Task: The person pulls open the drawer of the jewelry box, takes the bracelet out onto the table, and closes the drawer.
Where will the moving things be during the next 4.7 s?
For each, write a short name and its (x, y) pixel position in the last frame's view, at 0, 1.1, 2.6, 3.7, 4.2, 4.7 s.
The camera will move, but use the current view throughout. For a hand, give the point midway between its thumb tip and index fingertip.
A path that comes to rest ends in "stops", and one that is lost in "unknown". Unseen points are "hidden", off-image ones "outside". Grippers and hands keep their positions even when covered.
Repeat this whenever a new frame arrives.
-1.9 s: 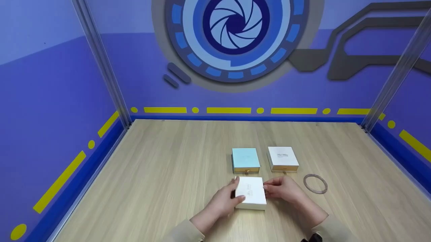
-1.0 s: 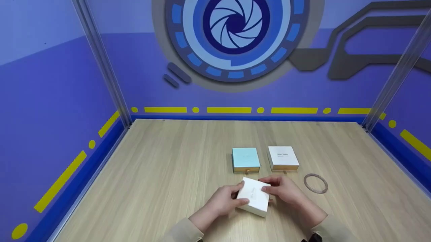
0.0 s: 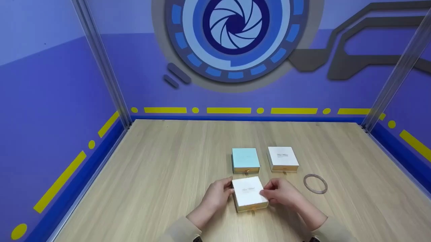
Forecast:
white jewelry box with gold drawer: (250, 193) (246, 193) (207, 168) (205, 159) stops
left hand: (235, 185) (236, 187) (198, 165) (196, 156) (202, 143) (233, 151)
right hand: (264, 195) (258, 192) (220, 166) (219, 155) (232, 146) (255, 149)

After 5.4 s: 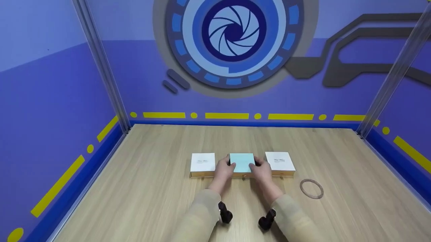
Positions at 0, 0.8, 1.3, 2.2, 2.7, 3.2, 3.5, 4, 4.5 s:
light blue jewelry box: (242, 165) (242, 170) (241, 175) (243, 189) (244, 196) (245, 197) (245, 197) (246, 199) (246, 202)
left hand: (234, 161) (233, 166) (233, 170) (234, 183) (235, 190) (236, 191) (237, 192) (241, 197) (241, 195)
right hand: (255, 162) (254, 166) (254, 171) (256, 185) (257, 192) (257, 192) stops

